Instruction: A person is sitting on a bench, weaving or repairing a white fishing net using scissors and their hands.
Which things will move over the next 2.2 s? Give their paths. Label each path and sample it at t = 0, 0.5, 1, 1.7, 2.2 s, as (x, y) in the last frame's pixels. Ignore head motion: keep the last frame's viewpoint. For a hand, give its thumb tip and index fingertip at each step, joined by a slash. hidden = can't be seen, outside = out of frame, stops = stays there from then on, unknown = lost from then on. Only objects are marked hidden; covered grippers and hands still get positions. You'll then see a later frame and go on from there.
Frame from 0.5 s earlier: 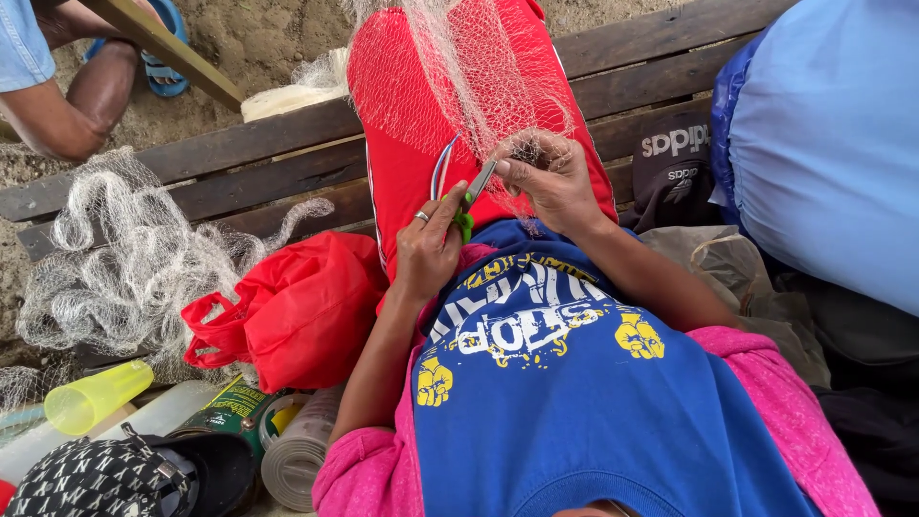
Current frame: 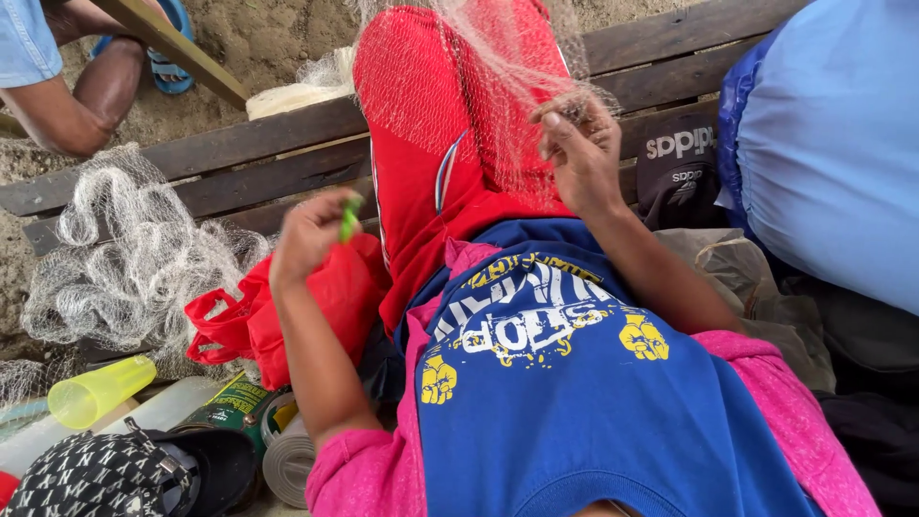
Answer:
green-handled scissors: (349, 220) (306, 172) (305, 185) stops
blue and white netting needle: (447, 169) (447, 169) (414, 177) (173, 205) (130, 226)
white fishing net: (503, 72) (528, 76) (540, 67) outside (316, 4)
left hand: (355, 225)/(357, 196) (320, 172)/(310, 153) (414, 190)/(419, 185) (193, 212)/(215, 212) (158, 241)/(170, 233)
right hand: (549, 117)/(552, 119) (588, 97)/(595, 102) (617, 92)/(633, 87) outside/(630, 1) outside

